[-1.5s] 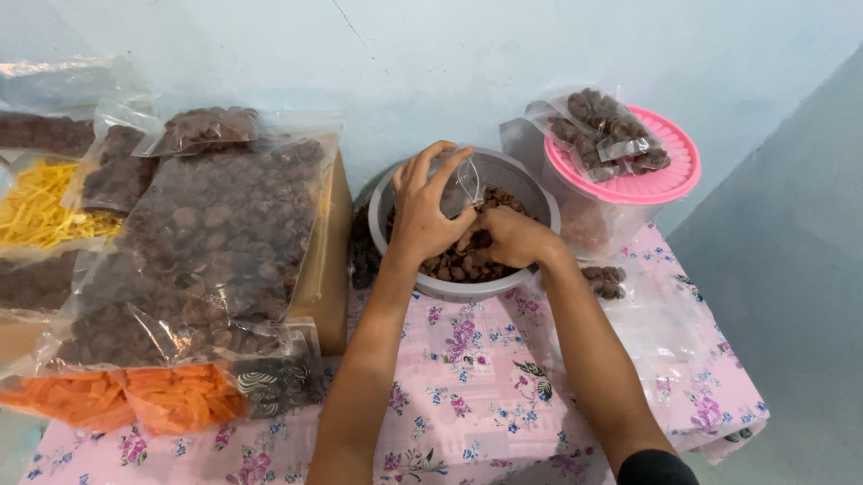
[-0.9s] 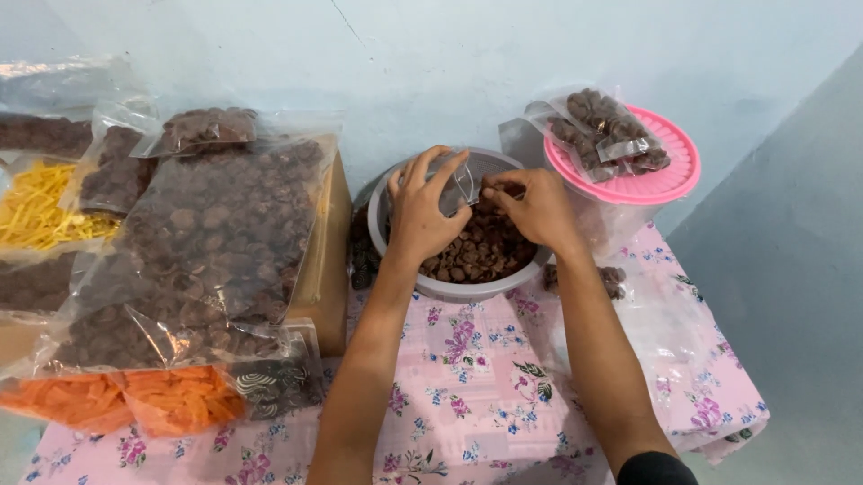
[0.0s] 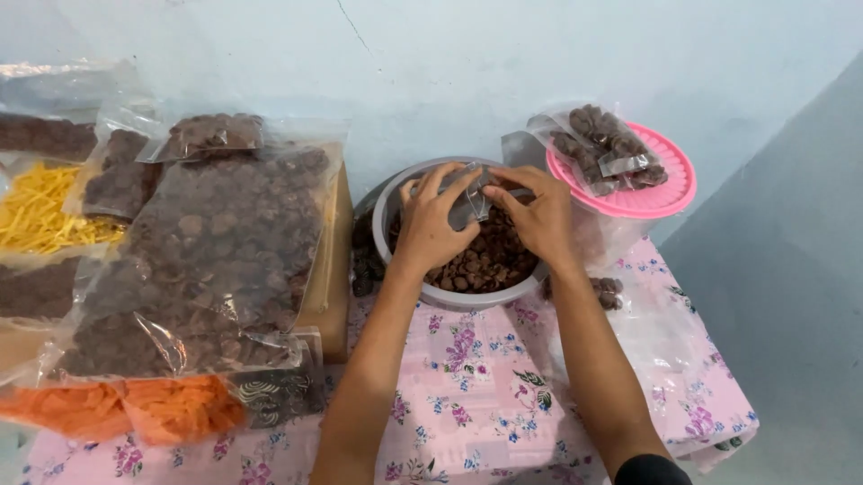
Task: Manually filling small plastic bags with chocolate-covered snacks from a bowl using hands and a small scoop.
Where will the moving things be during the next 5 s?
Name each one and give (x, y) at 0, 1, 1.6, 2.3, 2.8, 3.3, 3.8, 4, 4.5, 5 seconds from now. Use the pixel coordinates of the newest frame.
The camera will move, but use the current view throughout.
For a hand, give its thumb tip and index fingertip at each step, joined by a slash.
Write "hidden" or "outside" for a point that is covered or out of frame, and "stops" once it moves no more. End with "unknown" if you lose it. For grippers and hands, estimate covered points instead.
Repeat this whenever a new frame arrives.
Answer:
small clear plastic bag: (467, 202) (456, 190) (458, 189) (465, 199) (472, 207) (471, 205) (469, 205) (468, 205) (468, 204) (489, 162)
handful of chocolate snacks: hidden hidden (478, 253) (502, 209) (515, 182) (503, 176) (510, 185) (516, 189) hidden hidden
left hand: (474, 217)/(481, 169) (465, 203)/(465, 153) (492, 201)/(452, 141) (481, 209)/(474, 152) (483, 218)/(491, 171) (483, 218)/(484, 171) (482, 217)/(485, 165) (483, 218)/(483, 165) (482, 215)/(480, 162) (502, 184)/(504, 129)
right hand: (487, 190)/(491, 174) (452, 284)/(465, 250) (461, 284)/(471, 259) (495, 211)/(490, 198) (505, 180)/(507, 158) (496, 188)/(505, 152) (503, 184)/(508, 167) (498, 184)/(503, 169) (506, 172)/(502, 162) (463, 274)/(426, 244)

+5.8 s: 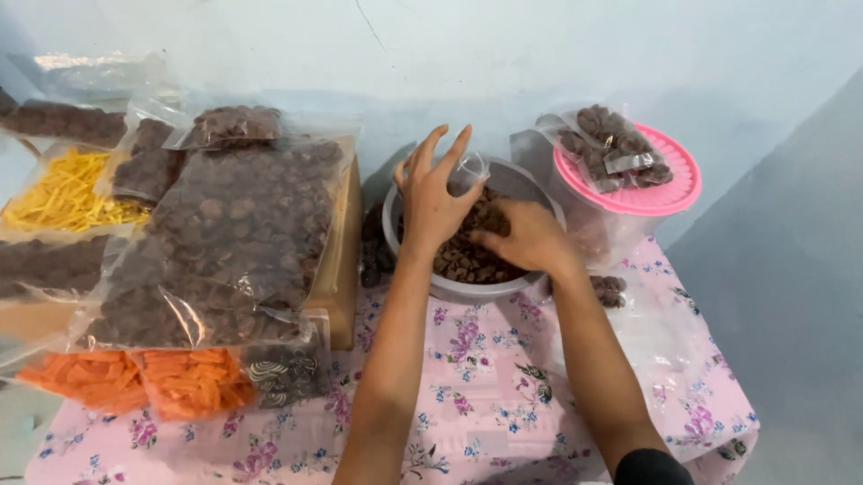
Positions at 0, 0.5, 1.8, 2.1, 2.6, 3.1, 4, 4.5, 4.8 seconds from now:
left hand: (483, 174)/(468, 125) (486, 202)/(483, 153) (481, 192)/(477, 142) (478, 189)/(474, 139) (473, 197)/(479, 143) (475, 199)/(481, 150) (481, 198)/(480, 146) (488, 201)/(486, 149) (489, 202)/(485, 150)
right hand: (473, 233)/(487, 216) (442, 271)/(453, 242) (459, 252)/(472, 245) (468, 231)/(478, 219) (478, 251)/(493, 243) (489, 206)/(490, 193) (512, 164)/(519, 169) (471, 266)/(474, 248) (482, 253)/(484, 245)

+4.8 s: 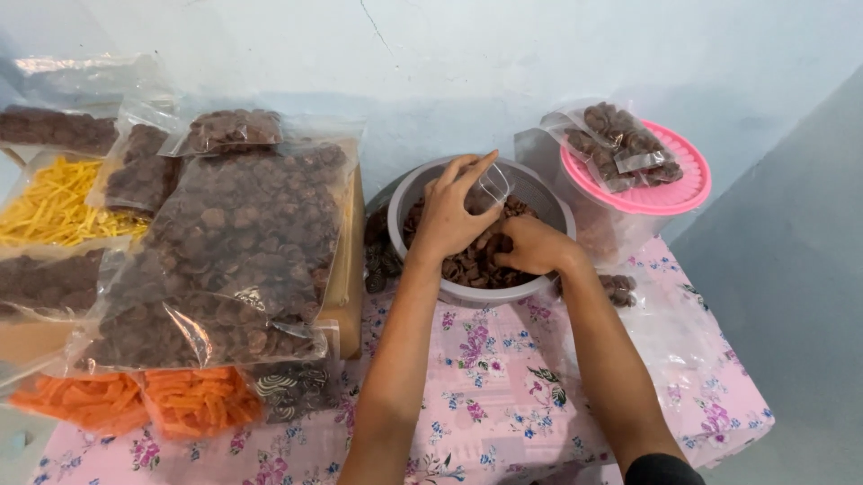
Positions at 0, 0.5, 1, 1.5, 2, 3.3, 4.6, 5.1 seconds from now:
handful of chocolate snacks: (500, 244) (525, 205) (547, 184) (545, 186) (545, 182) (533, 185) hidden hidden
right hand: (492, 258)/(493, 249) (510, 210)/(507, 195) (527, 183)/(527, 170) (523, 183)/(529, 170) (517, 169)/(525, 164) (514, 185)/(520, 173) (529, 168)/(535, 156) (485, 255)/(488, 227)

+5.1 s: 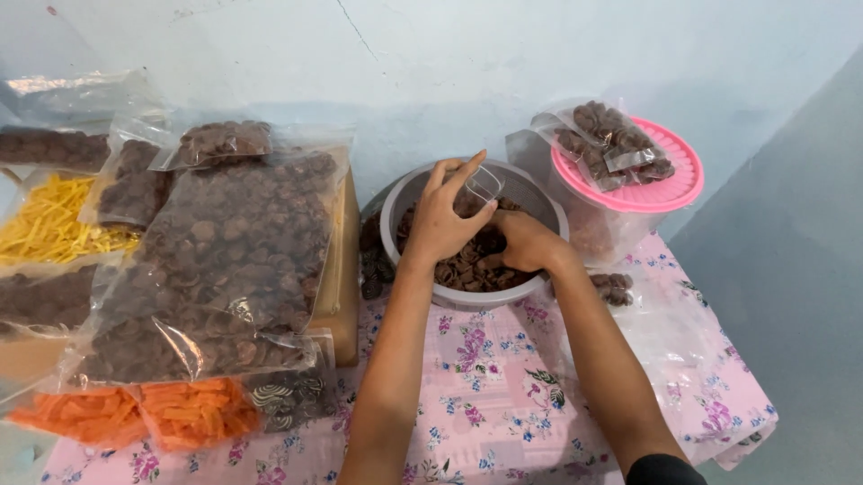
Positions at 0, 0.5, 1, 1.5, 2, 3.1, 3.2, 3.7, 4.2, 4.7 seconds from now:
handful of chocolate snacks: hidden (495, 237) (515, 201) (518, 185) (524, 182) hidden hidden hidden hidden hidden
left hand: (493, 204)/(486, 153) (488, 194)/(484, 140) (499, 199)/(482, 147) (502, 208)/(494, 159) (502, 211)/(497, 161) (504, 208)/(492, 155) (500, 203)/(487, 148) (497, 197)/(481, 144) (495, 194)/(477, 144) (514, 231)/(505, 152)
right hand: (479, 257)/(481, 229) (482, 243)/(489, 239) (497, 203)/(496, 188) (502, 182)/(501, 161) (502, 187)/(506, 161) (511, 167)/(508, 173) (533, 156)/(514, 172) (532, 168)/(515, 191) (536, 184)/(533, 172) (501, 191)/(503, 180)

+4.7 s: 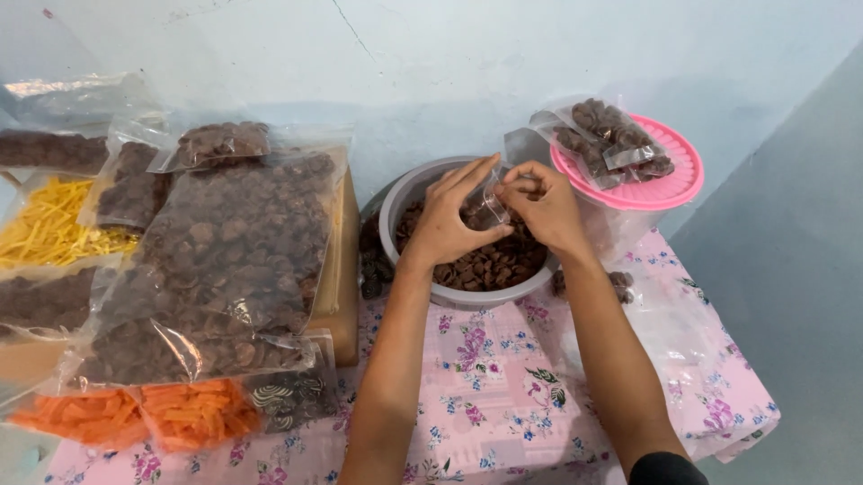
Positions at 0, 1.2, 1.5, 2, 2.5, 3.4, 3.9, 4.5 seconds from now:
small clear plastic bag: (483, 205) (479, 189) (475, 186) (479, 193) stops
left hand: (512, 230)/(503, 152) (496, 204)/(485, 156) (489, 198)/(488, 158) (503, 215)/(485, 158) (494, 210)/(484, 156) (478, 204)/(486, 161) (482, 209)/(484, 157) (492, 216)/(486, 157)
right hand: (499, 190)/(501, 180) (483, 243)/(481, 231) (495, 257)/(497, 252) (480, 237)/(486, 225) (497, 206)/(495, 199) (508, 212)/(497, 193) (482, 251)/(478, 230) (479, 257)/(481, 234)

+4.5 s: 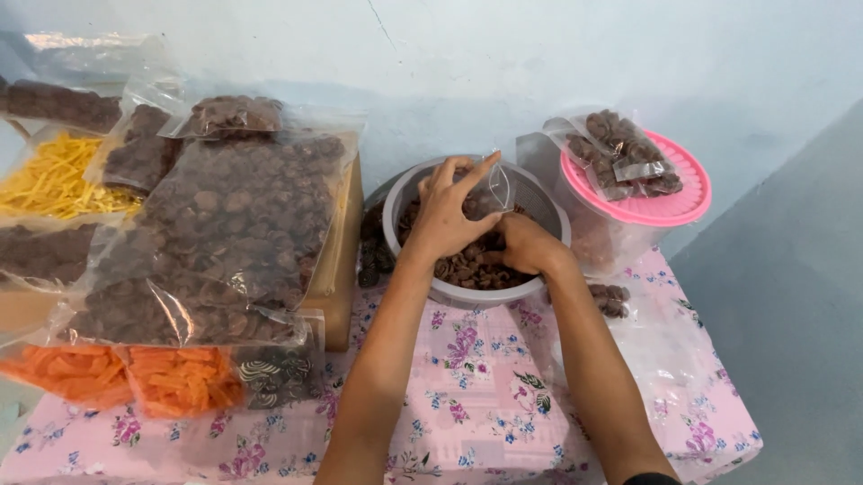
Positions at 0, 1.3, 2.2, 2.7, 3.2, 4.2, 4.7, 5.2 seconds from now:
small clear plastic bag: (487, 190) (487, 198) (484, 192) (488, 197) (488, 197) (495, 187) (473, 174) (485, 176)
handful of chocolate snacks: hidden (496, 238) (522, 189) (529, 181) (519, 188) hidden hidden hidden
left hand: (497, 215)/(497, 155) (506, 223)/(495, 170) (514, 234)/(478, 164) (518, 236)/(488, 182) (516, 236)/(485, 180) (491, 225)/(480, 156) (486, 196)/(459, 155) (483, 196)/(486, 154)
right hand: (479, 255)/(484, 233) (493, 244)/(484, 227) (509, 198)/(511, 181) (514, 179)/(525, 161) (503, 195)/(512, 176) (522, 171)/(512, 178) (473, 269)/(486, 236) (479, 257)/(485, 251)

